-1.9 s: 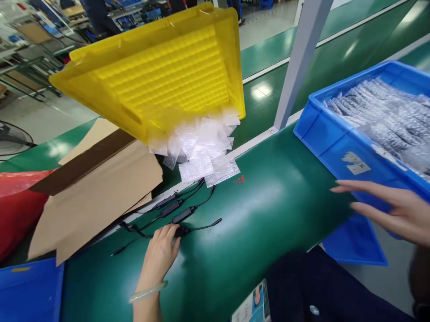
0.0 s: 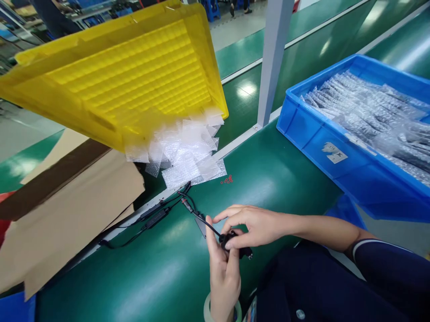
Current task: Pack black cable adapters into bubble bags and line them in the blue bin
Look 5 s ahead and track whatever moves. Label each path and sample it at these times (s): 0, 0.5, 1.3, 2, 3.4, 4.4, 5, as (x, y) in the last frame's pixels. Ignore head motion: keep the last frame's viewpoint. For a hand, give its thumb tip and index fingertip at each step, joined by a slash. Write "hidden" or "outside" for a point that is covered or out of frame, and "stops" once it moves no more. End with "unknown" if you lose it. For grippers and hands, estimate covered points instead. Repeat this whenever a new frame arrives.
black cable adapter: (234, 243) (232, 247) (231, 224) (268, 189) (268, 219) (262, 218) (268, 246)
clear bubble bag: hidden hidden hidden (204, 163) (248, 198) (243, 215) (273, 245)
left hand: (233, 239)/(207, 219) (233, 242)/(237, 240) (227, 211)/(213, 196) (193, 171)/(190, 171) (263, 214)/(265, 218) (266, 223)/(269, 227) (261, 230)/(284, 242)
right hand: (228, 248)/(224, 243) (237, 191)/(235, 190) (240, 219)/(235, 220) (280, 186)/(281, 197) (279, 219)/(285, 224) (274, 223)/(273, 218) (296, 226)/(275, 222)

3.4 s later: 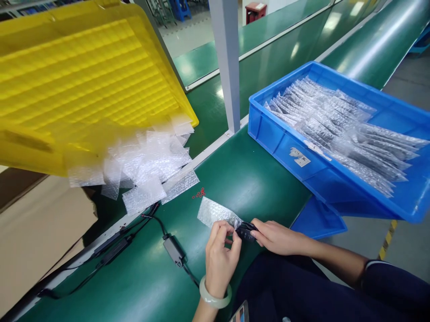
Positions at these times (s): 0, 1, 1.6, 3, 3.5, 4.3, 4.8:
black cable adapter: (245, 231) (237, 234) (240, 270) hidden hidden hidden hidden
black cable adapter: (173, 250) (173, 250) (173, 250) hidden hidden (187, 239) (201, 239)
clear bubble bag: (218, 216) (209, 238) (240, 271) (388, 135) (380, 136) hidden hidden
left hand: (233, 232)/(236, 237) (232, 245)/(235, 251) (228, 254)/(252, 263) unknown
right hand: (252, 233)/(259, 237) (243, 242)/(245, 234) (257, 251)/(239, 246) (375, 126)/(384, 126) (359, 131)/(369, 132) (232, 266)/(218, 255) (223, 252)/(226, 247)

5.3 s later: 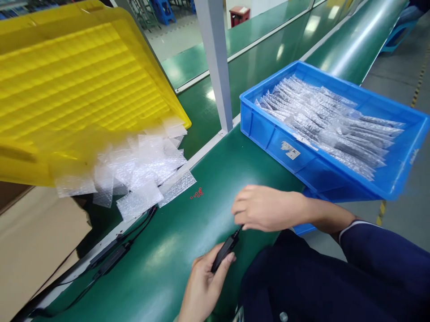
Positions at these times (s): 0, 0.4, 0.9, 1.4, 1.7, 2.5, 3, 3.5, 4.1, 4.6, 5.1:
black cable adapter: (224, 252) (171, 252) (190, 252) (214, 243) (219, 246) (206, 238) (232, 201) (237, 212) (224, 241) (224, 244) (225, 246)
clear bubble bag: (177, 186) (177, 186) (177, 186) (177, 186) (177, 186) (177, 186) (180, 181) (180, 237) (184, 244) (191, 238) (196, 243)
left hand: (234, 256)/(234, 259) (172, 256)/(179, 241) (194, 248)/(196, 237) (223, 245)/(221, 234) (226, 244)/(227, 235) (209, 234)/(210, 230) (185, 193)/(184, 194) (172, 251)/(166, 256) (205, 244)/(205, 248) (215, 246)/(216, 252) (221, 246)/(223, 250)
right hand: (244, 227)/(245, 222) (237, 225)/(224, 205) (228, 216)/(224, 217) (214, 233)/(199, 233) (215, 233)/(199, 230) (223, 243)/(223, 248) (239, 209)/(242, 216) (246, 218)/(252, 226) (238, 245)/(244, 246) (235, 249)/(239, 246) (233, 252)/(241, 252)

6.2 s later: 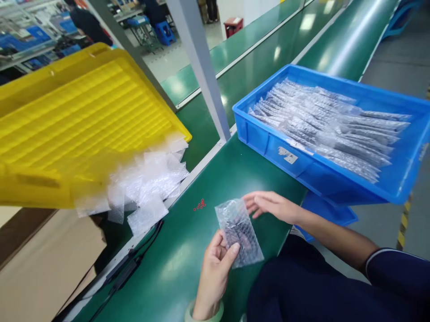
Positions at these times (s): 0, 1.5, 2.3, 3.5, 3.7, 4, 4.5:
clear bubble bag: (239, 233) (380, 114) (383, 113) (387, 114) (390, 114) (393, 112) (387, 112)
left hand: (241, 245)/(241, 231) (378, 124)/(367, 117) (361, 175)/(369, 157) (407, 155)/(373, 150) (406, 149)/(377, 146) (400, 138)/(389, 125) (388, 145)/(380, 125)
right hand: (251, 206)/(238, 204) (375, 110)/(370, 113) (373, 107)/(374, 111) (375, 107)/(373, 109) (376, 106)/(373, 108) (381, 100)/(375, 106) (363, 106)/(372, 89)

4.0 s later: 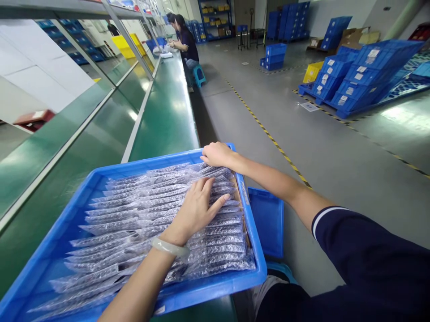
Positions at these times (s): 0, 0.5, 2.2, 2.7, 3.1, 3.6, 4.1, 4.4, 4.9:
right hand: (202, 156)/(206, 157) (194, 168)/(190, 150) unknown

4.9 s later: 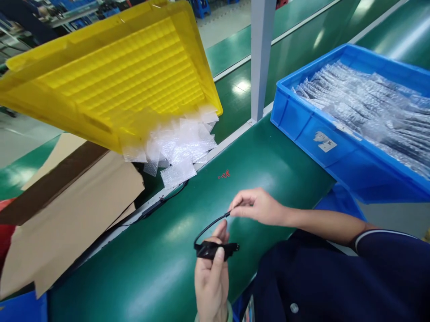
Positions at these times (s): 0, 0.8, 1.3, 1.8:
black cable adapter: (216, 250) (238, 196) (241, 197) (227, 235)
clear bubble bag: (178, 174) (178, 173) (153, 209) (189, 240)
left hand: (222, 247)/(223, 243) (202, 171)/(189, 167) (149, 216)/(125, 210) (189, 265)/(188, 262)
right hand: (228, 217)/(232, 215) (245, 202)/(250, 209) (250, 202)/(254, 209) (239, 237)/(248, 239)

